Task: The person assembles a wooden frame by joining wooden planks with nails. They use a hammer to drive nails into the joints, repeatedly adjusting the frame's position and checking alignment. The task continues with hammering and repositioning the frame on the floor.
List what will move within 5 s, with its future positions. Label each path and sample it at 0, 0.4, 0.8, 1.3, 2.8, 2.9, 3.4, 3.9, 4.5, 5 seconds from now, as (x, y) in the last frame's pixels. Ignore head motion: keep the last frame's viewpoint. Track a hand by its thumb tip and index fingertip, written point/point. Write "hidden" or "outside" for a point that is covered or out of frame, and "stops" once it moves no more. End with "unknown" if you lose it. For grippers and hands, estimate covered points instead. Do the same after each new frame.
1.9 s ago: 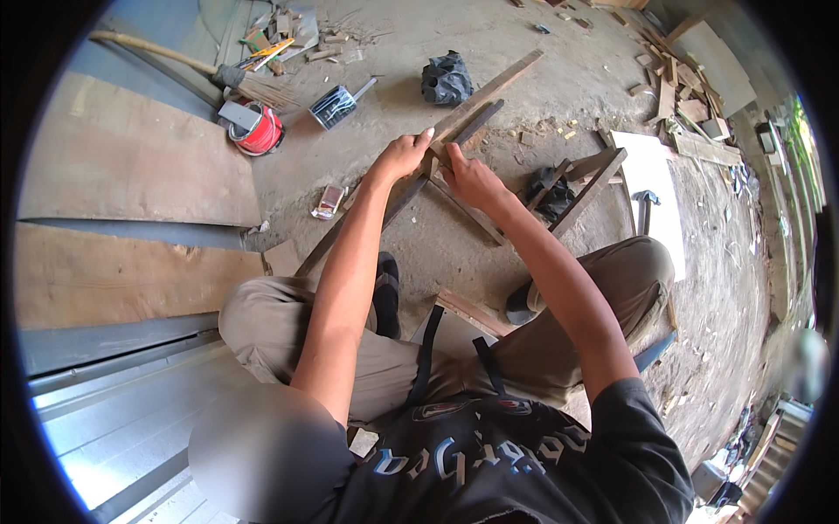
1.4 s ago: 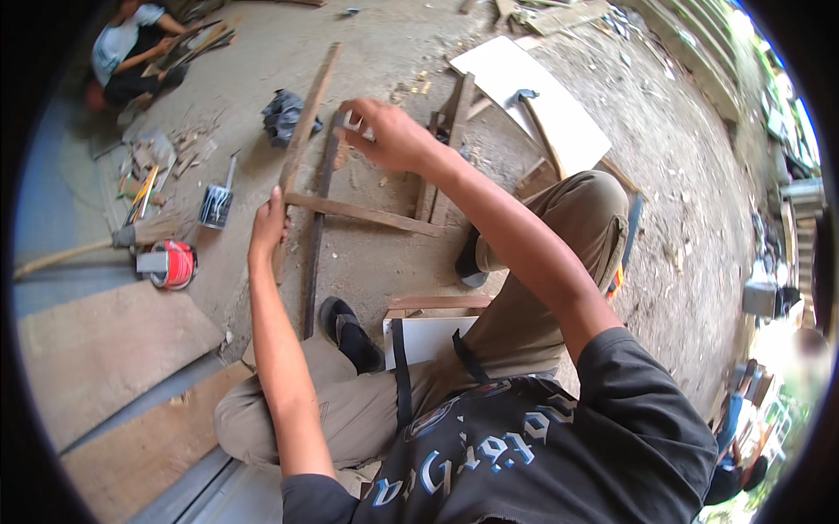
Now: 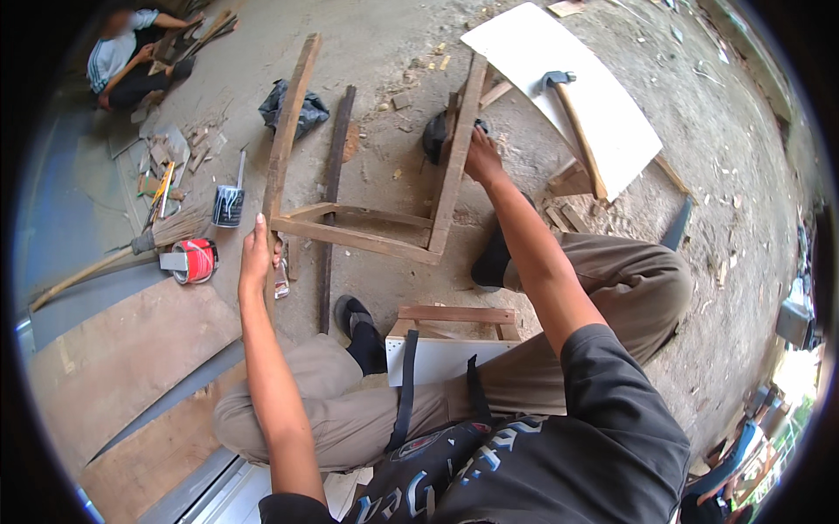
black plastic bag: (448, 138) (454, 156) (472, 208) (473, 205) (475, 207) (475, 206) (478, 219) (472, 209) (465, 216) (463, 214)
right hand: (466, 149)/(464, 134) (475, 194)/(476, 195) (469, 241)/(472, 238) (483, 207)/(481, 197) (477, 214)/(484, 208) (476, 213)/(482, 208) (475, 190)/(471, 192) (465, 212)/(465, 208) (456, 197)/(450, 188) (451, 193)/(447, 190)

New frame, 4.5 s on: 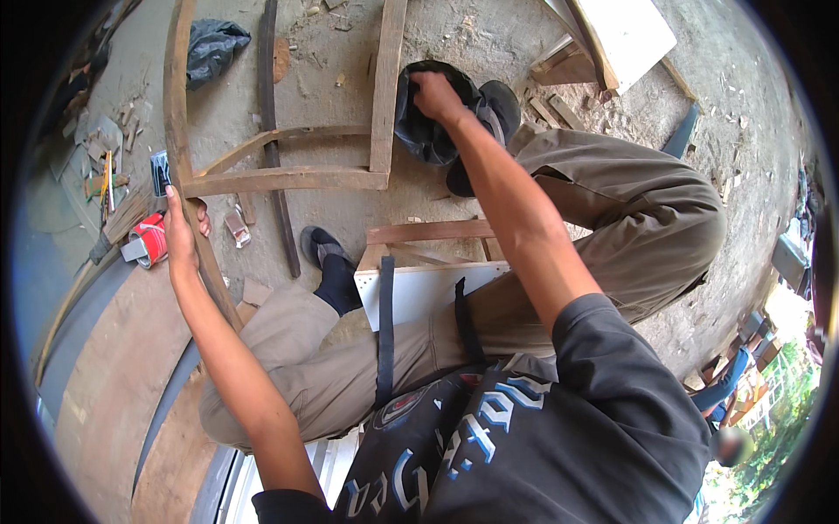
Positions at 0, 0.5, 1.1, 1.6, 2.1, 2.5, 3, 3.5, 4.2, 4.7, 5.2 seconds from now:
wooden frame: (286, 178) (283, 180) (287, 175) (301, 159) (299, 150) (292, 149) (291, 150) (277, 149) (291, 185) (292, 190) (294, 192)
black plastic bag: (430, 114) (427, 112) (435, 104) (446, 111) (413, 163) (291, 283) stops
small metal nails: hidden hidden hidden hidden hidden hidden hidden (197, 153) (190, 172) stops
left hand: (169, 187)/(198, 182) (167, 188)/(197, 185) (171, 185)/(200, 193) (178, 180)/(207, 193) (187, 163)/(216, 173) (188, 162)/(221, 176) (189, 157)/(221, 171) (193, 149)/(224, 171) (194, 166)/(218, 170) (194, 167)/(217, 157) (197, 160)/(218, 163)
right hand: (417, 93)/(409, 84) (411, 90)/(406, 87) (406, 104)/(407, 101) (429, 97)/(424, 95) (437, 84)/(439, 76) (484, 49)/(485, 49) (217, 135)/(220, 129) (189, 151)/(191, 140) (189, 178)/(179, 175) stops

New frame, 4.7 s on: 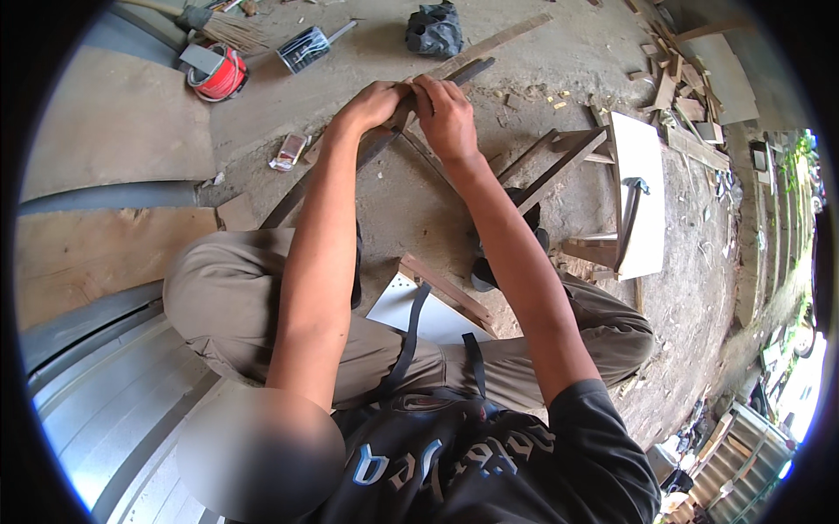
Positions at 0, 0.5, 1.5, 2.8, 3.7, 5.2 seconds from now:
wooden frame: (448, 179) (448, 182) (452, 176) (470, 160) (454, 146) (466, 165)
claw hammer with wooden handle: (628, 224) (628, 224) (628, 224) (635, 216) (462, 100) (419, 85)
left hand: (407, 86)/(413, 101) (410, 85)/(412, 105) (414, 95)/(409, 80) (414, 87)/(409, 83) (409, 89)/(403, 81) (399, 80)/(402, 79)
right hand: (419, 91)/(419, 79) (417, 86)/(416, 77) (416, 88)/(413, 77) (638, 198)/(651, 218) (474, 136)/(484, 135) (421, 121)/(437, 101)

